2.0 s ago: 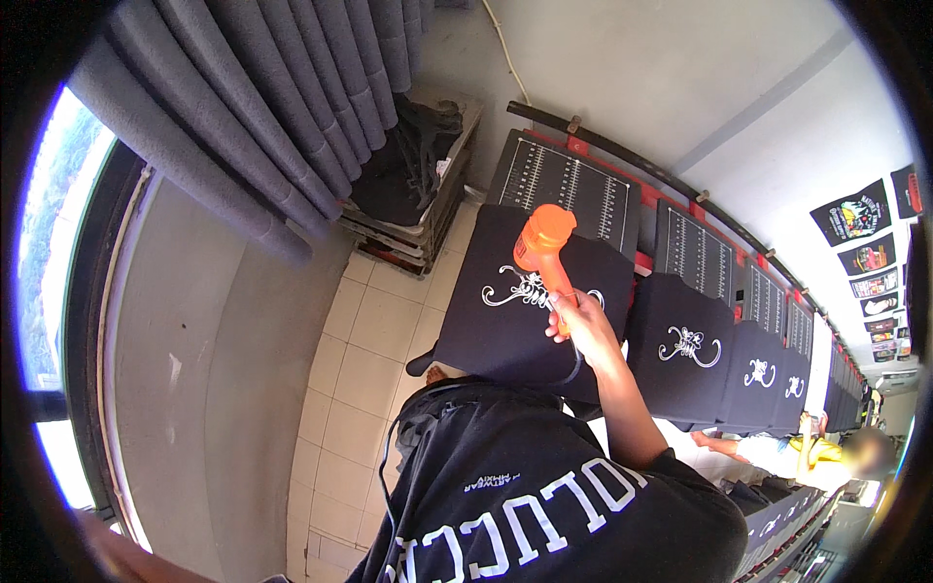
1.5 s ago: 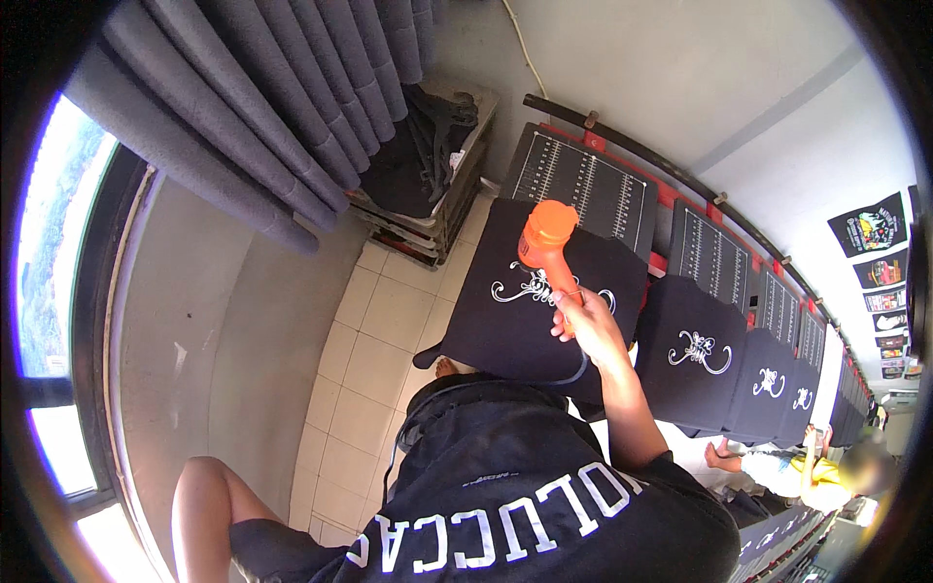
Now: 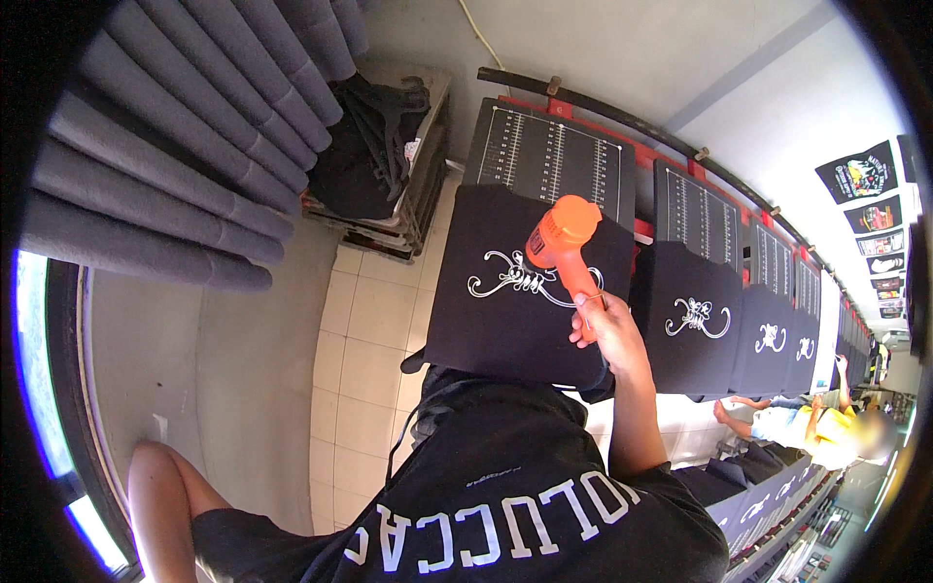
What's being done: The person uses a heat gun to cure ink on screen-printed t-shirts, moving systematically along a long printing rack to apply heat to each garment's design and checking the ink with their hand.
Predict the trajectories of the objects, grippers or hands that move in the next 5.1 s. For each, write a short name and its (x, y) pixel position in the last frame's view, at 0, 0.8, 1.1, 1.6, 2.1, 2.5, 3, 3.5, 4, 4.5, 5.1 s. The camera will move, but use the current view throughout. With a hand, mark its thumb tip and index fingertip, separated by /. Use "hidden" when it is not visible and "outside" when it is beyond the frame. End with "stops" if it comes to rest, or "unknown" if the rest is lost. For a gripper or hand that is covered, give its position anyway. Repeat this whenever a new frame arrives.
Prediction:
orange heat gun: (564, 243) (566, 275) (576, 259) (587, 241) (594, 255) (578, 252) (566, 257) (579, 277) (596, 288) (618, 294) (643, 279)
right hand: (578, 294)/(572, 304) (582, 329)/(577, 333) (584, 316)/(578, 319) (593, 292)/(587, 301) (600, 305)/(593, 315) (589, 305)/(582, 312) (577, 313)/(570, 323) (588, 335)/(583, 340) (601, 345)/(594, 348) (624, 345)/(616, 354) (653, 330)/(645, 336)

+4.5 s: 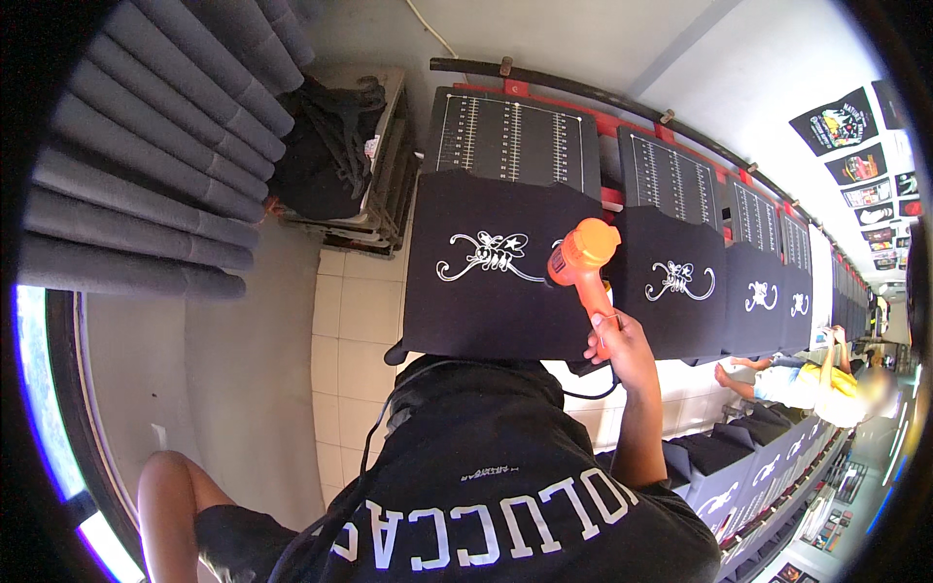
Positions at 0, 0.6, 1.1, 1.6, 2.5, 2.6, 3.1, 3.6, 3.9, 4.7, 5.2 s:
orange heat gun: (583, 264) (608, 246) (612, 233) (593, 224) (686, 263) (696, 269) (696, 277) (691, 275) (691, 286) (711, 268) (708, 258)
left hand: outside outside outside outside (668, 547)/(646, 530) (704, 529)/(686, 513) (705, 515)/(713, 490) (514, 312)/(495, 306) (521, 309)/(500, 304) (508, 303)/(478, 299) (526, 282)/(493, 277)
right hand: (595, 314)/(590, 324) (625, 296)/(618, 303) (631, 279)/(625, 284) (614, 272)/(608, 278) (699, 309)/(691, 314) (708, 311)/(701, 316) (714, 313)/(706, 319) (709, 314)/(700, 319) (710, 327)/(703, 329) (724, 307)/(716, 309) (721, 297)/(713, 301)

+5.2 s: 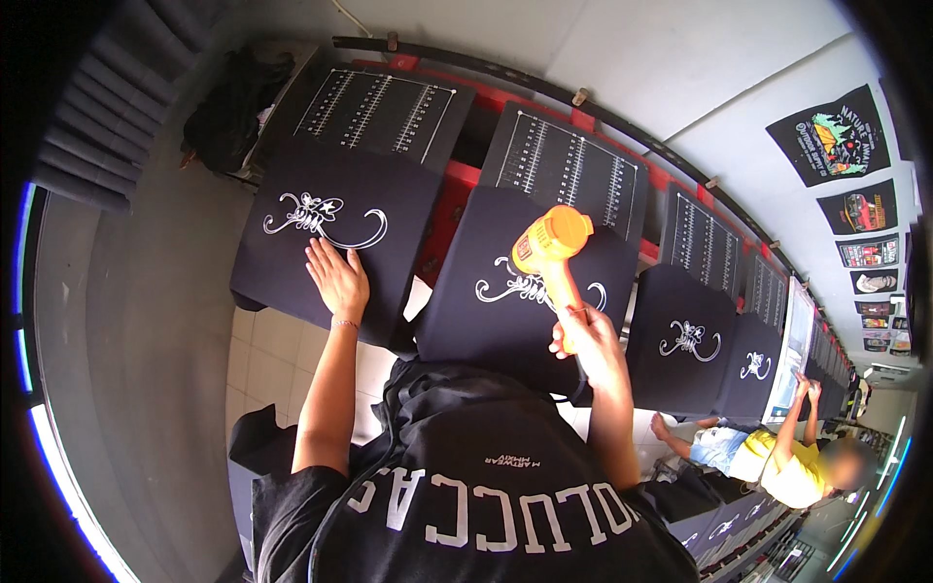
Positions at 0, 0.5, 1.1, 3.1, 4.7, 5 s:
orange heat gun: (553, 252) (539, 245) (564, 271) (584, 287) (592, 280) (589, 269)
left hand: (350, 250)/(319, 239) (359, 253)/(329, 238) (389, 275)/(362, 254) unknown
right hand: (562, 310)/(557, 315) (548, 305)/(544, 309) (576, 328)/(568, 328) (606, 342)/(597, 344) (613, 331)/(606, 337) (606, 322)/(598, 329)

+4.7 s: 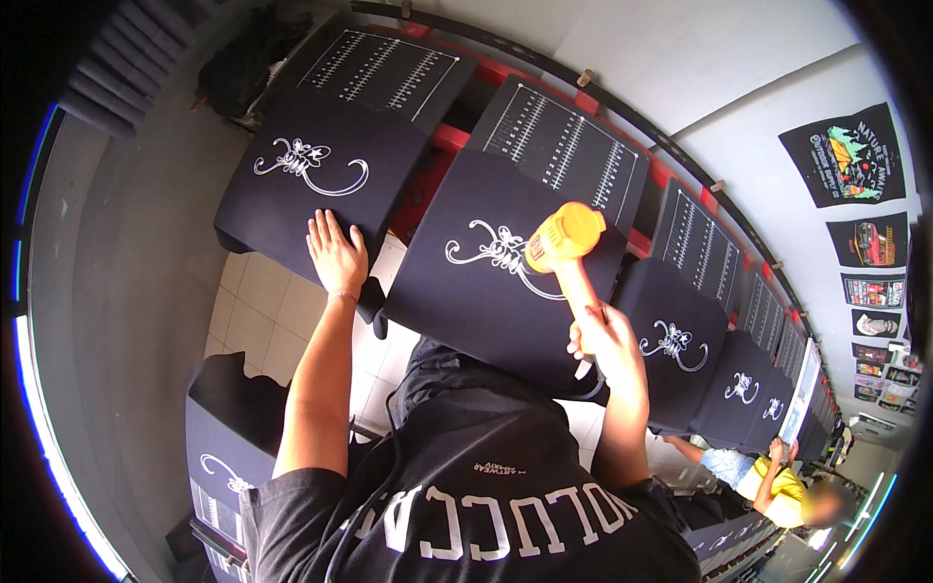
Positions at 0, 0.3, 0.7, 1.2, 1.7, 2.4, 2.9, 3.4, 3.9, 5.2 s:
orange heat gun: (564, 249) (562, 237) (560, 261) (574, 275) (587, 287) (625, 291) (626, 273) (615, 263) (623, 288) (693, 346)
right hand: (581, 307)/(573, 315) (573, 296)/(566, 304) (572, 323)/(566, 327) (582, 339)/(576, 343) (593, 346)/(586, 351) (615, 343)/(603, 347) (619, 324)/(608, 328) (610, 314)/(599, 321) (609, 340)/(599, 345) (695, 391)/(687, 390)

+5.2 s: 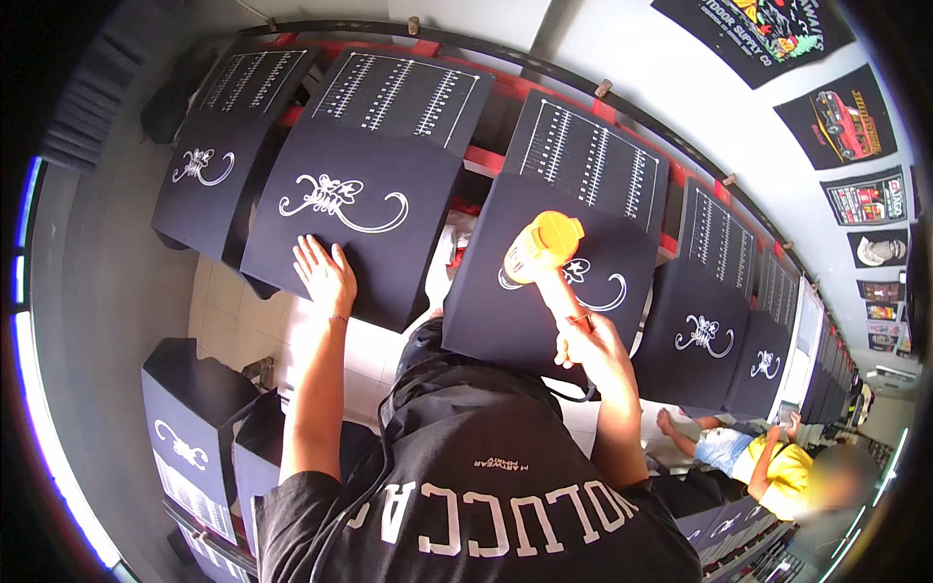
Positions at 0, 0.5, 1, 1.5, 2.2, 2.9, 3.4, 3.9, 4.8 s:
orange heat gun: (544, 258) (538, 256) (532, 261) (551, 269) (582, 257) (570, 234) (570, 233) (582, 273) (584, 230)
right hand: (558, 320)/(555, 323) (556, 321)/(554, 323) (555, 324)/(552, 327) (568, 333)/(565, 336) (586, 315)/(579, 319) (573, 293)/(567, 298) (571, 293)/(567, 297) (597, 332)/(589, 330) (604, 288)/(595, 289)

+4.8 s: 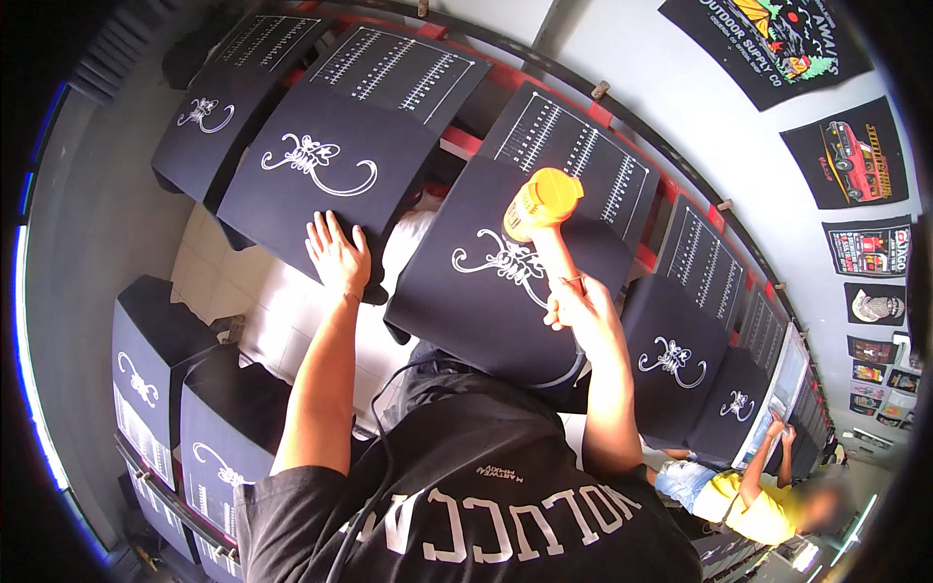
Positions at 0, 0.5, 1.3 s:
orange heat gun: (542, 217) (562, 236) (546, 260)
right hand: (554, 280)/(547, 283) (571, 296)/(566, 303) (558, 327)/(555, 326)

